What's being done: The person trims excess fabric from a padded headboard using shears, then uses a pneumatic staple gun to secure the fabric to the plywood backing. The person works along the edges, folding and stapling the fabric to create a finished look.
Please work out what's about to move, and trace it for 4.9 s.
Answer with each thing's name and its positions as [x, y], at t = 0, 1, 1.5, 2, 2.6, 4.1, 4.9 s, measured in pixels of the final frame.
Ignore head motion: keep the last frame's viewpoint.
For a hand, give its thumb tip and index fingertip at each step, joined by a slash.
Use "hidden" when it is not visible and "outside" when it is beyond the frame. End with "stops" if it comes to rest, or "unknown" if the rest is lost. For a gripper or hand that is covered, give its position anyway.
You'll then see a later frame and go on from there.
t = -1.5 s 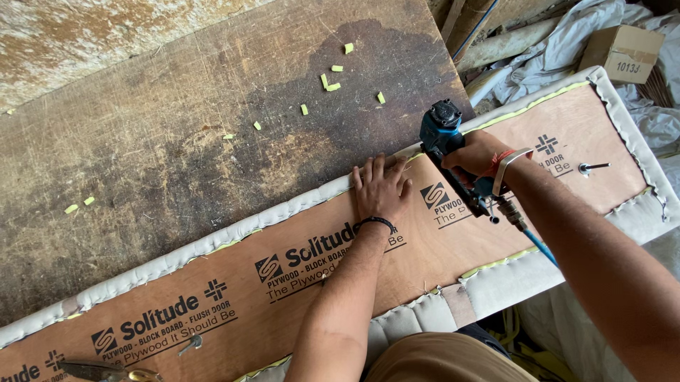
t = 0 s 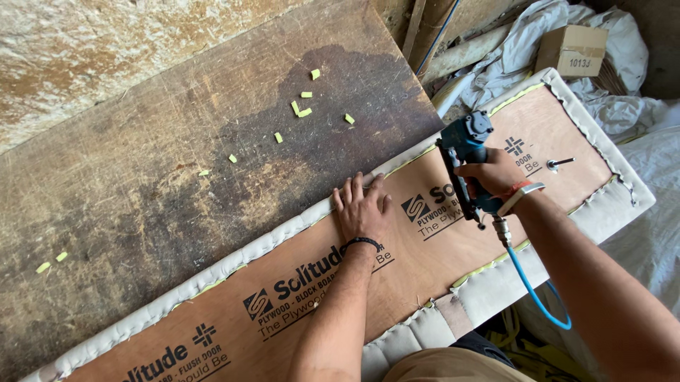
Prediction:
blue pneumatic staple gun: [475, 168] [470, 173] [466, 170] [476, 171] [407, 346] outside outside
left hand: [387, 195]/[379, 173] [382, 199]/[372, 170] [374, 203]/[364, 173] [332, 287]/[331, 277] outside/[274, 373] outside outside
right hand: [458, 171]/[465, 175] [459, 176]/[465, 178] [453, 171]/[454, 172] [453, 173]/[456, 171] [393, 345]/[406, 345] outside outside

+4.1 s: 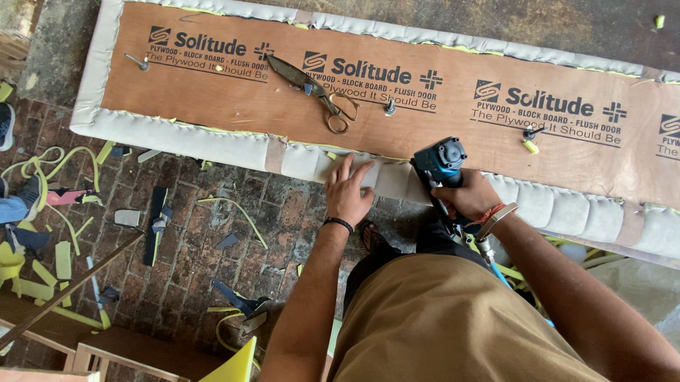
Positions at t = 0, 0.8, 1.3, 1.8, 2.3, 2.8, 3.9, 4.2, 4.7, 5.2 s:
blue pneumatic staple gun: [446, 185] [412, 174] [383, 159] [358, 153] [338, 150] [328, 172] [293, 154] [319, 133] [313, 146] [313, 146]
left hand: [367, 192]/[371, 163] [352, 181]/[351, 158] [321, 182]/[319, 170] [313, 186]/[307, 174] [287, 168]/[283, 155] [254, 150]/[261, 142] [218, 142]/[217, 132] [259, 144]/[258, 142] [270, 145]/[272, 145] [250, 142]/[260, 147]
right hand: [434, 192]/[442, 200] [403, 182]/[409, 187] [375, 168]/[382, 174] [349, 163]/[358, 170] [332, 165]/[336, 165] [319, 175]/[326, 185] [284, 159]/[294, 163] [314, 150]/[325, 117] [257, 162]/[263, 153] [251, 254]/[255, 253]

